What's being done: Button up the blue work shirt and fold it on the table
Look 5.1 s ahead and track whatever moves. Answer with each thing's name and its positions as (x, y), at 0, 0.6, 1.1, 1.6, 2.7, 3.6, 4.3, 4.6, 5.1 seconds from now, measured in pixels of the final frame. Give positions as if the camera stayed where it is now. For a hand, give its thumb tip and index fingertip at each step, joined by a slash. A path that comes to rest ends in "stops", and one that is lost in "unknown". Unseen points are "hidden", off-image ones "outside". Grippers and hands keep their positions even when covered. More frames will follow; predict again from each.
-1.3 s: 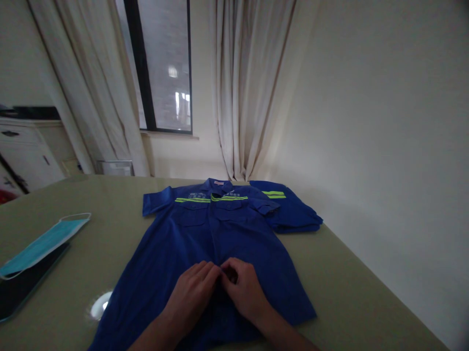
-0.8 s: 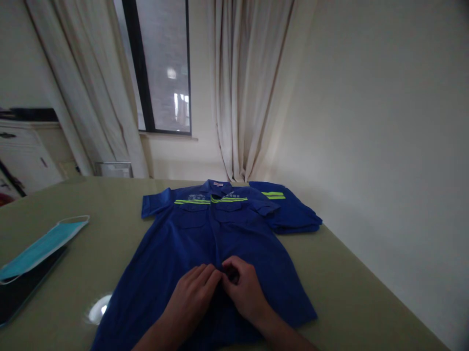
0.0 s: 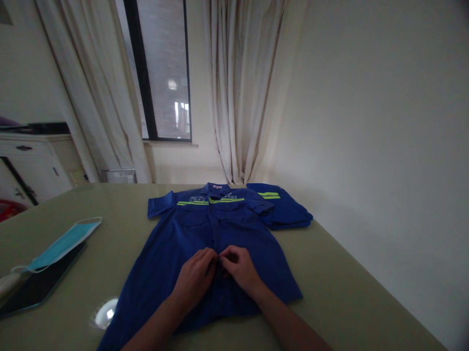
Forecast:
left hand: (212, 261)/(216, 265) (210, 261)/(213, 255) (208, 266)/(210, 257) (212, 261)/(212, 258) (207, 265)/(205, 246) (212, 245)/(215, 241) (209, 239)/(213, 239) stops
right hand: (219, 258)/(219, 260) (221, 260)/(216, 259) (218, 263)/(215, 262) (217, 263)/(216, 264) (212, 243)/(214, 245) (224, 242)/(219, 239) (214, 238)/(211, 240) (218, 234)/(212, 240) (215, 241)/(211, 238)

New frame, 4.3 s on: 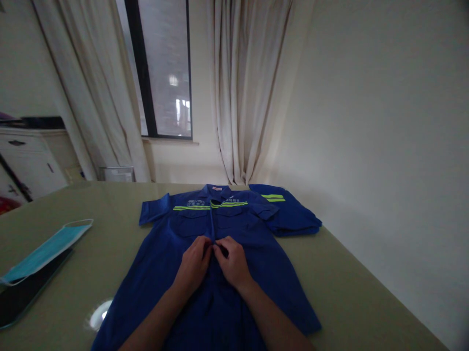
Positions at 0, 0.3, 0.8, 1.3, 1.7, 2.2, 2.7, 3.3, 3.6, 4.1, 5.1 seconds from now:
blue work shirt with reflective stripes: (213, 242) (214, 243) (213, 243) (214, 244) (214, 245) (212, 260) (214, 267) (214, 263) stops
left hand: (209, 247)/(213, 247) (211, 246)/(213, 248) (212, 247)/(213, 248) (213, 248)/(214, 245) (210, 247)/(214, 250) (203, 272)/(210, 254) (206, 247)/(206, 246) (209, 245)/(212, 246) stops
right hand: (215, 246)/(211, 248) (219, 242)/(212, 248) (216, 249)/(211, 245) (218, 247)/(216, 249) (220, 243)/(216, 246) (213, 258)/(217, 253) (218, 241)/(217, 243) (218, 243)/(216, 242) (217, 241)/(216, 237) (215, 241)/(211, 240) (213, 240)/(212, 241)

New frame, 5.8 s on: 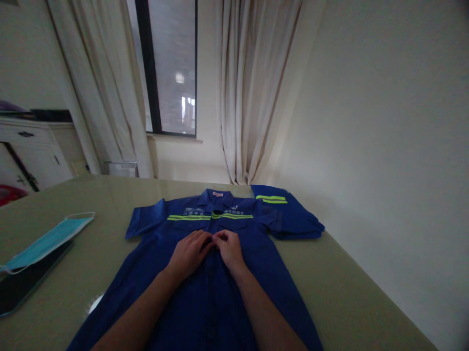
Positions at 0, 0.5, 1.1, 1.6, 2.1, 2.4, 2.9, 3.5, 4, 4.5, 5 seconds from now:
blue work shirt with reflective stripes: (212, 260) (211, 260) (207, 260) (207, 281) (209, 282) (213, 278) stops
left hand: (210, 243)/(212, 242) (208, 243)/(210, 242) (201, 236)/(205, 228) (205, 261)/(209, 245) (203, 232)/(203, 233) (212, 233)/(216, 231) (210, 228)/(212, 228) (210, 232)/(217, 227) (213, 230)/(215, 227) (211, 232)/(215, 230) (210, 232)/(214, 231)
right hand: (213, 237)/(212, 238) (212, 238)/(211, 239) (209, 242)/(209, 230) (206, 238)/(212, 238) (220, 227)/(220, 230) (221, 226)/(220, 223) (225, 227)/(221, 220) (216, 230)/(211, 222) (217, 231)/(215, 226) stops

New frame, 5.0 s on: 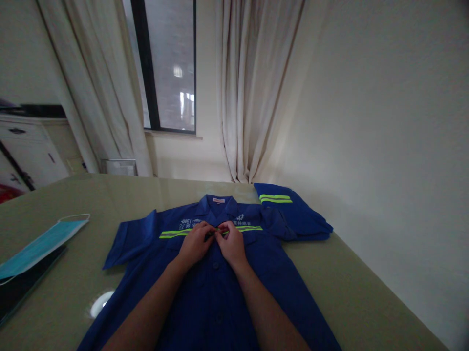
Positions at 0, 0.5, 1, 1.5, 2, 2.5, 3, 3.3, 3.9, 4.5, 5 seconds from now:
blue work shirt with reflective stripes: (216, 283) (217, 283) (218, 280) (217, 281) (208, 273) (207, 260) (210, 261) (210, 275) (209, 270) stops
left hand: (212, 234)/(217, 233) (213, 234)/(216, 233) (215, 232)/(217, 232) (213, 232)/(217, 226) (213, 225)/(212, 217) (215, 269)/(214, 248) (206, 298)/(209, 269) (212, 282)/(212, 269) (182, 221)/(184, 231) (141, 222)/(137, 221) (181, 235)/(176, 222)
right hand: (219, 233)/(219, 228) (220, 229)/(221, 227) (223, 227)/(222, 226) (220, 232)/(215, 227) (219, 294)/(220, 260) (222, 248)/(224, 232) (247, 344)/(239, 294) (242, 336)/(243, 294) (233, 259)/(235, 238) stops

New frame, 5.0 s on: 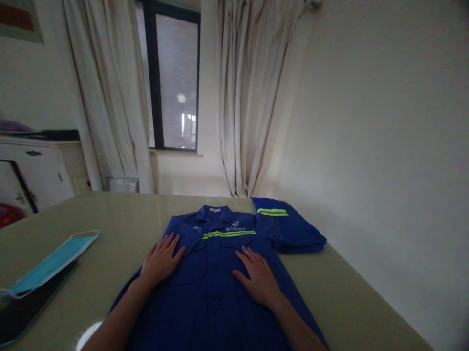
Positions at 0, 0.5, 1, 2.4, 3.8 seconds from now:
blue work shirt with reflective stripes: (213, 283) (215, 281) (217, 282) (214, 273) (206, 319)
left hand: (183, 249)/(179, 237) (209, 256)/(212, 242) (218, 260)/(215, 248) (217, 250)/(207, 235) unknown
right hand: (233, 271)/(236, 253) (267, 243)/(269, 234) (259, 247)/(262, 236) (233, 225)/(238, 216) outside

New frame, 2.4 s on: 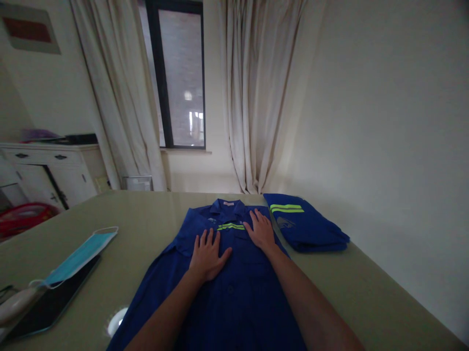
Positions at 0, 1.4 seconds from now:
blue work shirt with reflective stripes: (227, 271) (223, 321)
right hand: (245, 222)/(249, 213) outside

